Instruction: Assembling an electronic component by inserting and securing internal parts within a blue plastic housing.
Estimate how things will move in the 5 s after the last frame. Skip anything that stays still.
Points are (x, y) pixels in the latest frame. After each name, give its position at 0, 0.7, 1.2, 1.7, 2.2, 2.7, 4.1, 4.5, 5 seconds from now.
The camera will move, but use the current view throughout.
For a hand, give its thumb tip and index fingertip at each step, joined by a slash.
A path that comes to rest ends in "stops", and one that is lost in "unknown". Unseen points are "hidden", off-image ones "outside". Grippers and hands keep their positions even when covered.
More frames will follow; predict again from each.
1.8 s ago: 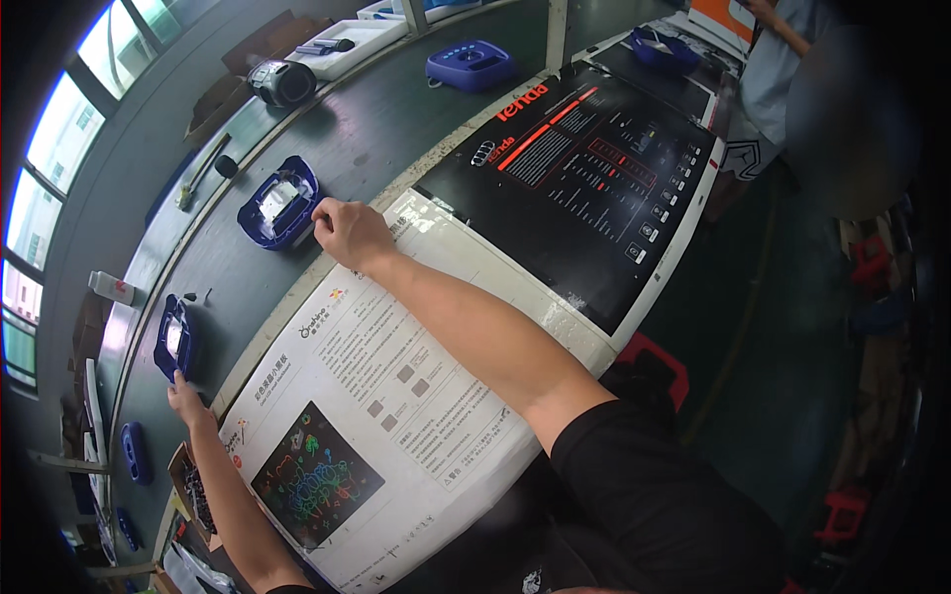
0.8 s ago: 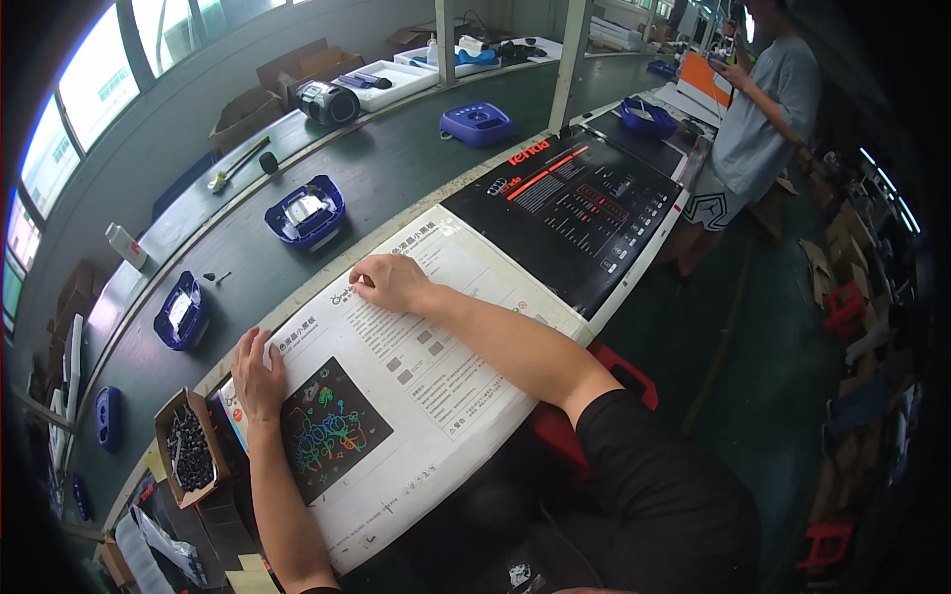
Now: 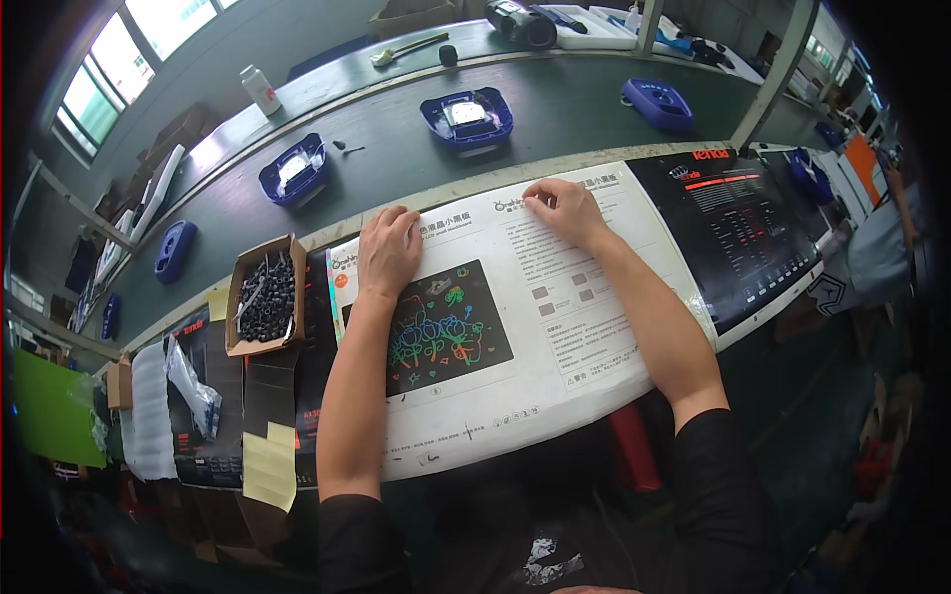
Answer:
blue plastic housing with metal plate and ribbon cable: (657, 104) (661, 110) (647, 98) (561, 107) (537, 115) (497, 298) (492, 348) (485, 341) (485, 341)
left hand: (417, 228)/(416, 217) (428, 227)/(426, 215) (410, 230)/(409, 222) (397, 230)/(397, 224) (395, 225)/(390, 210) (476, 246)/(482, 204) (476, 299)/(485, 303) (483, 302)/(493, 305) (484, 293)/(483, 263)
right hand: (534, 201)/(532, 200) (648, 143)/(646, 124) (657, 119)/(653, 95) (601, 122)/(600, 119) (594, 132)/(588, 128) (541, 238)/(503, 233) (468, 287)/(463, 289) (486, 275)/(482, 274) (495, 267)/(484, 258)

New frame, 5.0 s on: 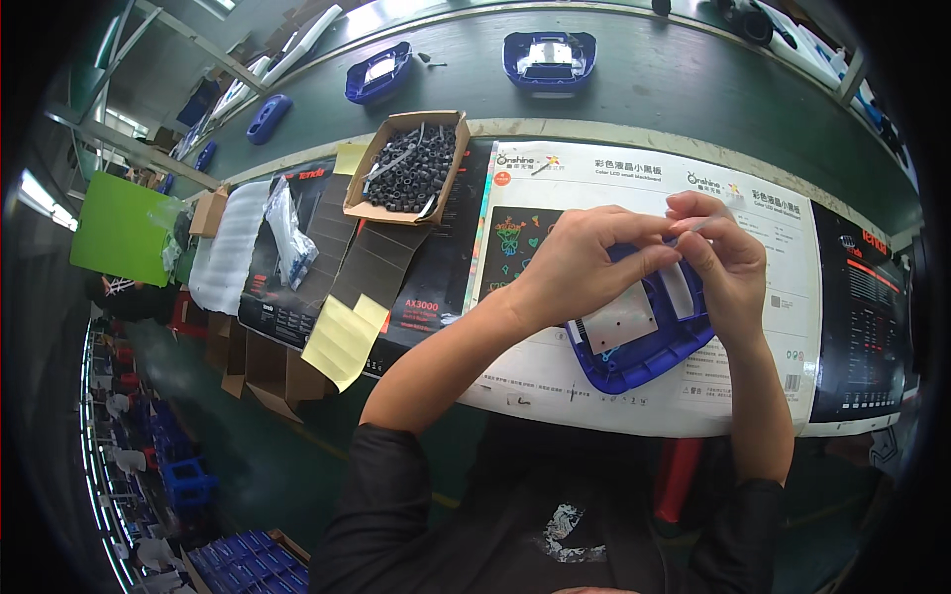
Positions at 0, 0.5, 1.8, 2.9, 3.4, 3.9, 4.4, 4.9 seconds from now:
small black ferrite ring: hidden hidden (625, 195) (640, 210) (636, 217) (619, 203) (625, 239) (625, 234)
left hand: (659, 260)/(668, 228) (405, 180)/(407, 165) (618, 197)/(628, 171) (633, 221)/(645, 204) (631, 230)/(637, 215) (614, 211)/(623, 197) (614, 249)/(619, 236) (609, 246)/(614, 233)
right hand: (684, 240)/(676, 224) (683, 242)/(670, 225) (641, 249)/(634, 261) (646, 194)/(646, 182) (660, 180)/(656, 170) (647, 245)/(640, 244) (643, 248)/(641, 235) (647, 245)/(646, 229)

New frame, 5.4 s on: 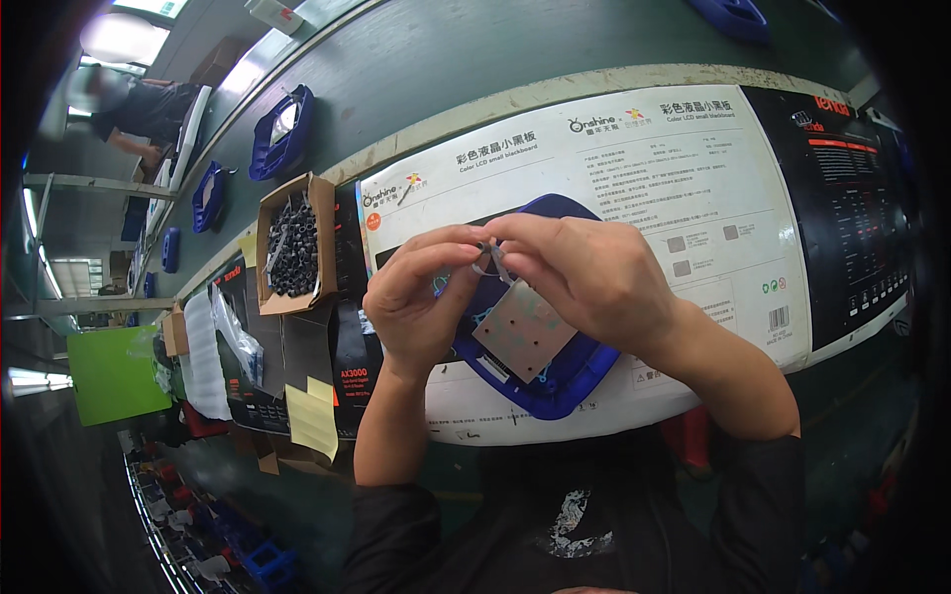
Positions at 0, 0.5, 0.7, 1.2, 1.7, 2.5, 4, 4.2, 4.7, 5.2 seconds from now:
small black ferrite ring: (484, 252) (520, 253) (510, 254) (505, 252) (501, 245) (503, 248) (505, 246) (506, 241) (523, 251) (544, 259)
left hand: (477, 266)/(470, 248) (511, 264)/(516, 238) (506, 257)/(509, 235) (498, 256)/(500, 241) (484, 260)/(490, 248) (488, 255)/(497, 240) (493, 253)/(501, 239) (495, 252)/(504, 240) (511, 265)/(517, 250) (536, 280)/(543, 250)
right hand: (521, 263)/(498, 229) (559, 245)/(582, 186) (547, 212)/(559, 165) (529, 225)/(537, 218) (526, 256)/(543, 258) (519, 261)/(521, 244) (524, 247)/(523, 222) (523, 241)/(510, 222) (522, 226)/(522, 218) (536, 161)/(531, 165)

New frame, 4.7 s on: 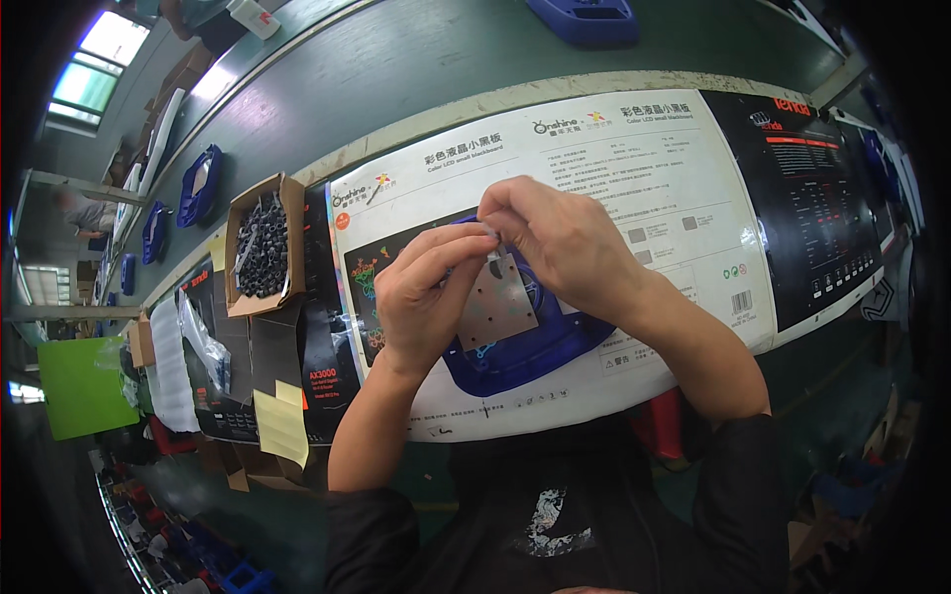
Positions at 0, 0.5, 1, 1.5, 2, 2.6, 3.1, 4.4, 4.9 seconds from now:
small black ferrite ring: (495, 242) (515, 249) (504, 240) (492, 241) (481, 242) (480, 253) (469, 254) (492, 249) (493, 250)
left hand: (483, 256)/(489, 240) (508, 269)/(514, 239) (502, 256)/(498, 232) (486, 245)/(485, 228) (471, 245)/(471, 228) (480, 270)/(476, 260) (455, 258)/(456, 244) (473, 257)/(479, 242) (480, 256)/(483, 241)
right hand: (495, 216)/(494, 209) (510, 152)/(505, 157) (472, 187)/(469, 174) (496, 261)/(501, 239) (505, 276)/(507, 269) (502, 246)/(496, 236) (505, 254)/(491, 194) (508, 247)/(501, 215) (504, 259)/(494, 209)

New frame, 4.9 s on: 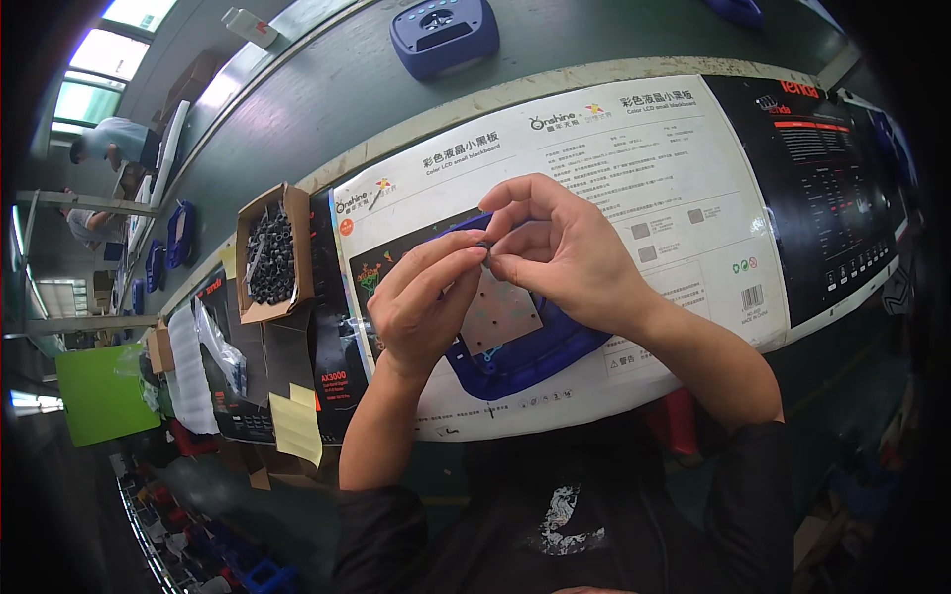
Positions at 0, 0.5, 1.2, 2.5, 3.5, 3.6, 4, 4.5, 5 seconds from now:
blue plastic housing with metal plate and ribbon cable: (444, 36) (444, 36) (444, 36) (555, 11) (754, 191) stops
left hand: (475, 260)/(475, 246) (479, 261)/(481, 243) (487, 264)/(486, 236) (488, 235)/(492, 218) (446, 213)/(451, 203) (435, 221)/(432, 210) (432, 238)/(433, 231) (430, 234)/(407, 212) (420, 255)/(398, 229)
right hand: (497, 262)/(485, 212) (501, 249)/(487, 212) (475, 215)/(461, 187) (627, 47)/(621, 38) (281, 271)/(281, 261) (280, 323)/(279, 315) (305, 374)/(302, 369) (286, 370)/(284, 363) (281, 366)/(283, 356)

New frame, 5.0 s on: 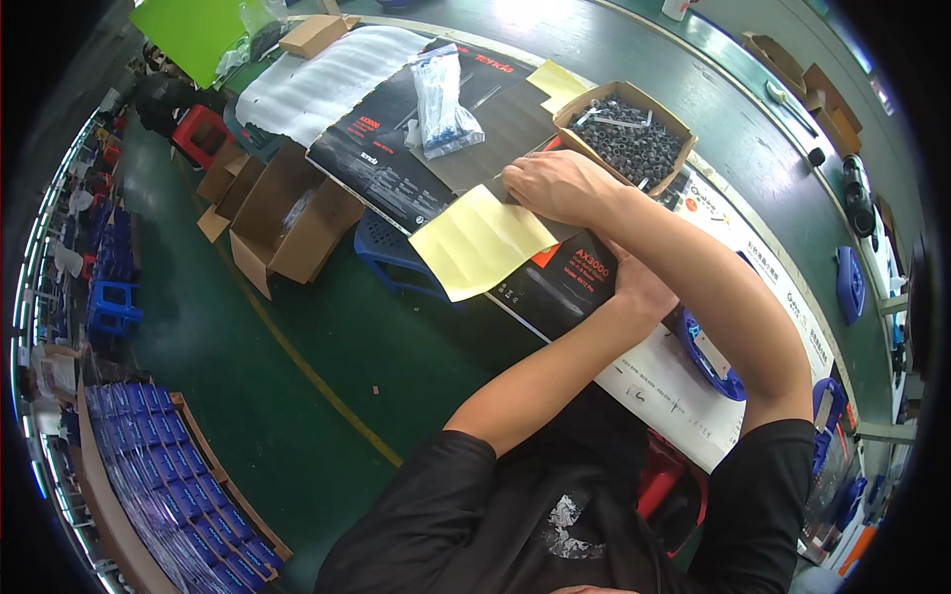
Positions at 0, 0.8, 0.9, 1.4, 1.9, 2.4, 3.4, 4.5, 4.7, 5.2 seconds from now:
dark gray tape strip: (502, 189) (608, 57) (656, 70) (772, 277) (774, 275) (752, 265) (739, 301) (739, 276) (741, 276) (719, 279)
left hand: (691, 272)/(690, 242) (685, 267)/(680, 267) (693, 270)/(683, 268) (765, 294)/(764, 286) (755, 274)/(749, 272) (749, 300)/(751, 298) (763, 257)/(755, 252) (769, 266)/(760, 251) (773, 272)/(767, 255) (753, 268)/(754, 260)
right hand: (514, 191)/(527, 187) (641, 52)/(644, 50) (692, 76)/(697, 73) (791, 288)/(791, 293) (797, 298)/(788, 259) (762, 279)/(757, 261) (731, 321)/(743, 284) (732, 289)/(733, 275) (733, 288)/(738, 269) (702, 308)/(691, 271)

